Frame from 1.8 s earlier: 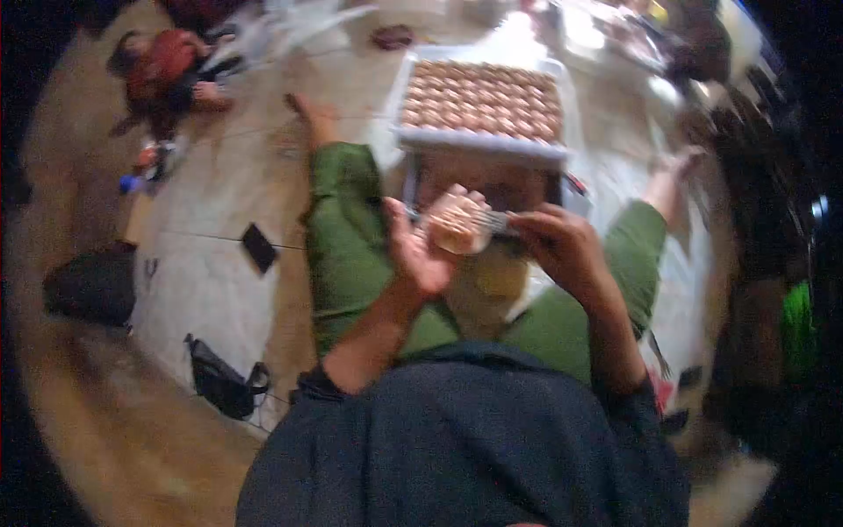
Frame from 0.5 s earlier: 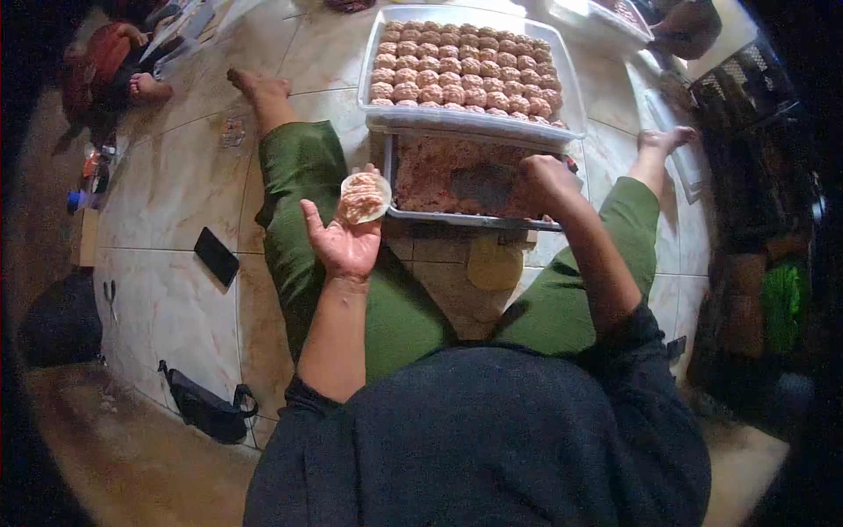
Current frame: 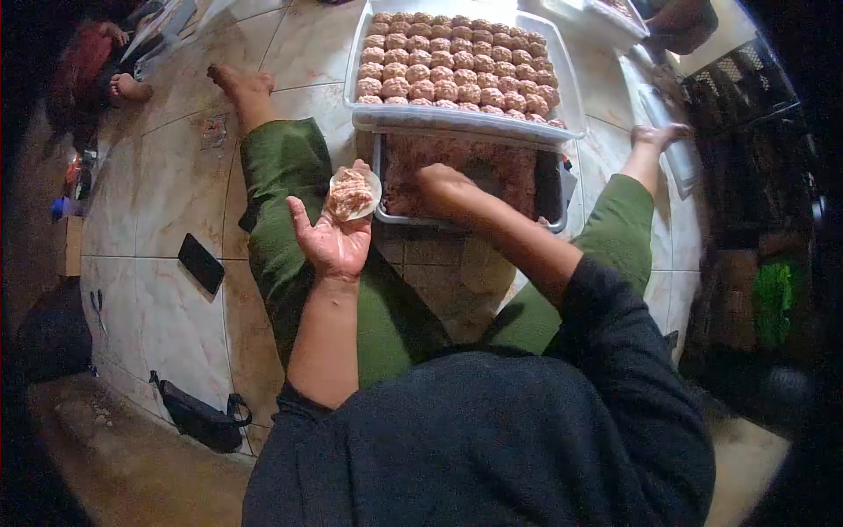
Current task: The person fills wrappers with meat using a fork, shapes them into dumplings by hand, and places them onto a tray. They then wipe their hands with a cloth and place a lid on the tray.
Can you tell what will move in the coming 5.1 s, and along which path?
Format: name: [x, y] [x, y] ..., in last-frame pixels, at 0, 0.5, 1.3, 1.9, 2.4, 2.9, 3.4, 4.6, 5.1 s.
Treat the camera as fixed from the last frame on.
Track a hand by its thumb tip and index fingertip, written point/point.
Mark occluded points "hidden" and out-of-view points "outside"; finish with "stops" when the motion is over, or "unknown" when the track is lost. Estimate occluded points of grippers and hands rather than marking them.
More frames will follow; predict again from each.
metal fork: hidden [446, 168] [475, 245] [468, 219] [463, 199] [494, 256] [496, 268] [448, 193] [481, 240]
meat-filled dumpling: [353, 194] [369, 206] [433, 234] [387, 218] [391, 218] [445, 253] [467, 278] [380, 221] [430, 244]
left hand: [286, 198]/[347, 168] [302, 205]/[359, 176] [362, 218]/[427, 192] [363, 210]/[378, 183] [348, 209]/[381, 187] [406, 236]/[441, 207] [434, 257]/[477, 234] [336, 208]/[376, 192] [412, 247]/[426, 199]
right hand: [420, 201]/[426, 192] [474, 189]/[466, 181] [509, 256]/[484, 246] [507, 182]/[509, 182] [493, 218]/[478, 205] [530, 271]/[512, 256] [532, 277]/[519, 267] [469, 211]/[455, 197] [524, 258]/[504, 240]

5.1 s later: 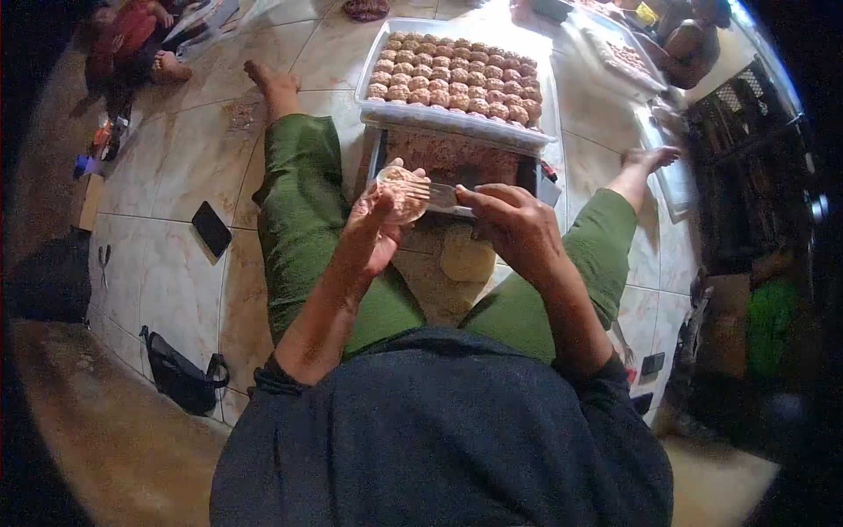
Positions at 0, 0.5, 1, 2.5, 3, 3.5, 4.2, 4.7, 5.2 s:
metal fork: [441, 195] [453, 206] [501, 206] [481, 229] [486, 230] [485, 232] [483, 236] [478, 241] [499, 211]
meat-filled dumpling: [400, 195] [420, 209] [454, 258] [427, 216] [465, 216] [449, 246] [430, 227] [434, 238] [439, 217]
left hand: [383, 189]/[402, 164] [357, 173]/[431, 175] [441, 212]/[455, 214] [474, 227]/[414, 158] [499, 248]/[414, 164] [504, 267]/[440, 155] [472, 243]/[466, 193] [469, 251]/[454, 234] [472, 257]/[426, 156]
right hand: [480, 216]/[459, 195] [488, 221]/[471, 207] [477, 248]/[470, 245] [480, 250]/[462, 258] [476, 245]/[456, 246] [458, 269]/[444, 253] [497, 244]/[499, 229] [504, 253]/[503, 239] [518, 227]/[513, 208]

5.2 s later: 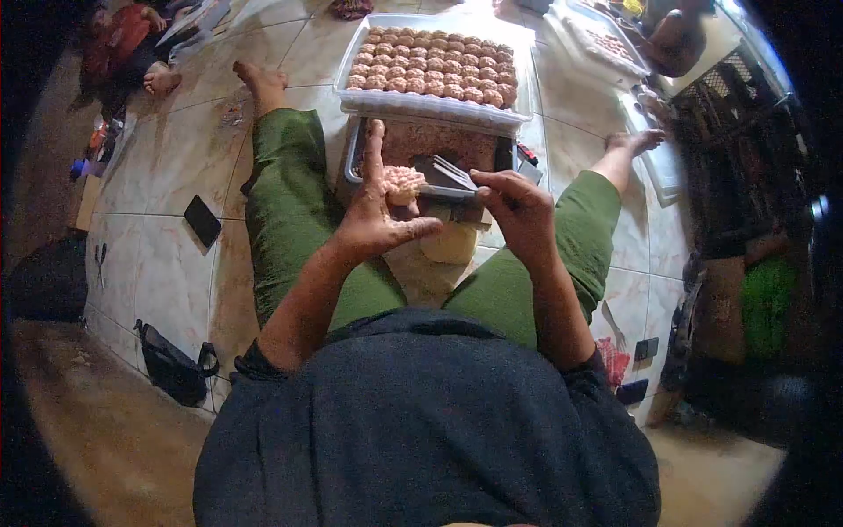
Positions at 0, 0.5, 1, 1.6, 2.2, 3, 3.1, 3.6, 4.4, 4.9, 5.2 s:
metal fork: [461, 178] [419, 208] [395, 192] [430, 170] [452, 156] [424, 207] [418, 207] [463, 181] [425, 199] [434, 215] [413, 215]
meat-filled dumpling: [402, 184] [391, 195] [373, 190] [360, 180] [361, 180] [396, 203] [396, 201] [392, 197] [397, 207] [402, 206] [388, 206]
left hand: [436, 222]/[388, 129] [417, 211]/[413, 195] [396, 195]/[381, 162] [389, 184]/[352, 132] [389, 199]/[340, 136] [418, 211]/[410, 204] [422, 214]/[412, 205] [426, 215]/[392, 143] [422, 221]/[405, 205] [423, 217]/[381, 146] [414, 217]/[408, 201]
right hand: [481, 192]/[475, 174] [442, 219]/[438, 204] [421, 199]/[413, 184] [455, 164]/[459, 149] [466, 167]/[460, 162] [465, 219]/[447, 203] [459, 220]/[439, 203] [487, 207]/[478, 189] [457, 210]/[450, 202] [451, 235]/[444, 220] [437, 230]/[432, 218]

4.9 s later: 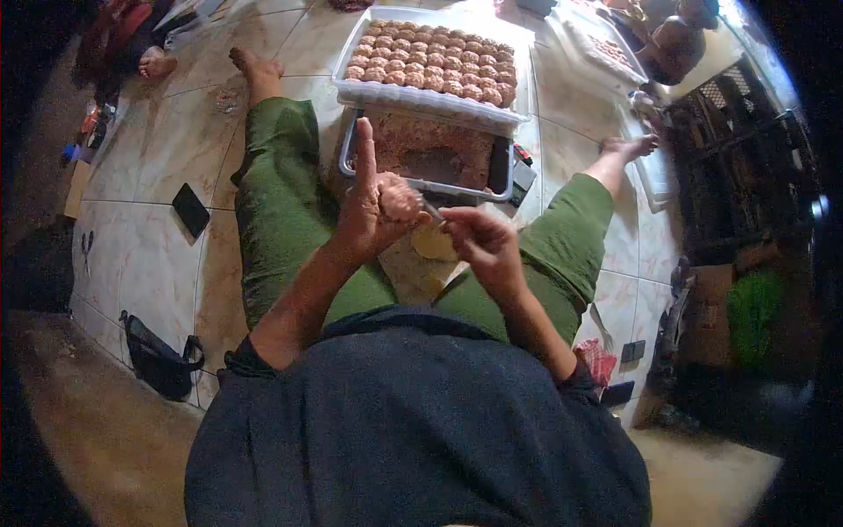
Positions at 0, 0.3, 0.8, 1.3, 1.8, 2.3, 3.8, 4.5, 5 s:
metal fork: [432, 211] [411, 210] [425, 200] [457, 176] [457, 185] [417, 214] [411, 200] [410, 207] [420, 190]
meat-filled dumpling: [399, 200] [386, 199] [382, 195] [384, 203] [395, 196] [389, 206] [375, 197] [373, 194] [376, 178]
left hand: [420, 212]/[380, 138] [413, 212]/[407, 196] [419, 210]/[400, 163] [418, 214]/[408, 195] [425, 222]/[390, 140] [412, 224]/[407, 204] [398, 202]/[390, 186] [402, 198]/[396, 179] [401, 224]/[364, 136]
right hand: [449, 232]/[442, 216] [435, 226]/[431, 214] [453, 214]/[449, 202] [475, 205]/[474, 189] [475, 210]/[467, 199] [445, 229]/[437, 217] [432, 198]/[424, 185] [429, 206]/[421, 194] [410, 191]/[401, 145]

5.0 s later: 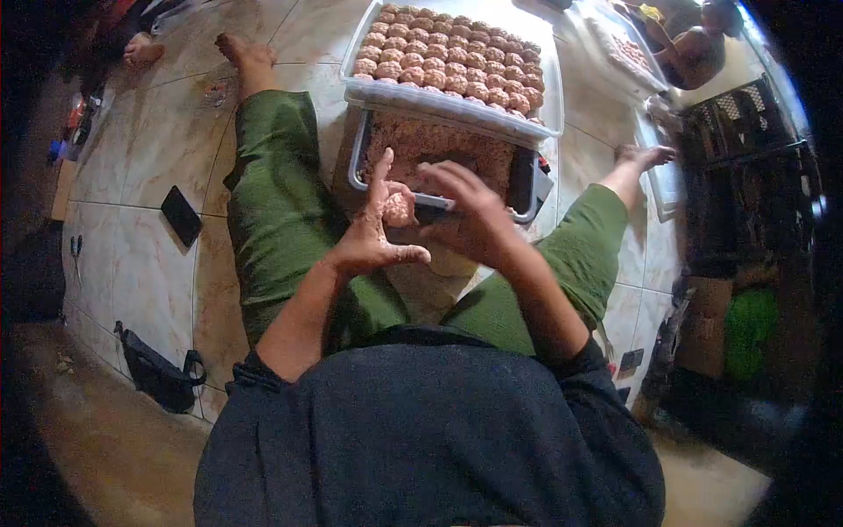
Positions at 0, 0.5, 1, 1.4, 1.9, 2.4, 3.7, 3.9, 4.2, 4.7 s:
metal fork: [435, 202] [444, 189] [452, 177] [452, 177] [452, 177] [452, 177] [452, 177] [452, 177] [452, 177] hidden
meat-filled dumpling: [396, 207] [515, 138] [532, 101] [526, 101] [540, 110] stops
left hand: [426, 263]/[382, 153] [356, 174]/[350, 150] [336, 151]/[328, 139] [341, 151]/[334, 142] [343, 153]/[338, 146] [342, 161]/[340, 156] [341, 151]/[343, 152] [343, 152]/[346, 152] [344, 153]/[347, 153] [344, 170]/[340, 167]
right hand: [435, 222]/[428, 169] [513, 154]/[510, 121] [535, 104]/[531, 80] [526, 114]/[528, 85] [565, 100]/[560, 100] [559, 116]/[547, 121] [527, 107]/[514, 103] [537, 104]/[524, 97] [542, 111]/[528, 107] [599, 159]/[607, 150]

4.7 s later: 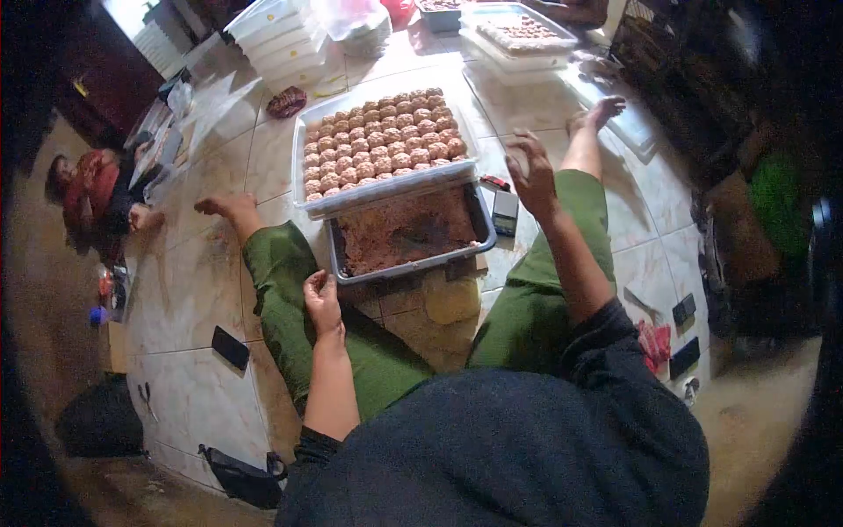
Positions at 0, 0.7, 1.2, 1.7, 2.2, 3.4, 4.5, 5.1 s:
left hand: [328, 274]/[325, 273] [425, 318]/[421, 312] [407, 310]/[407, 303] [405, 314]/[407, 303] [416, 309]/[410, 302] [438, 273]/[440, 263] [368, 259]/[367, 254] [366, 244]/[367, 230]
right hand: [510, 158]/[514, 145] [528, 231]/[524, 210] [539, 231]/[538, 208] [523, 228]/[520, 208] [520, 225]/[516, 208] [506, 245]/[504, 225] [636, 325]/[655, 313] unknown

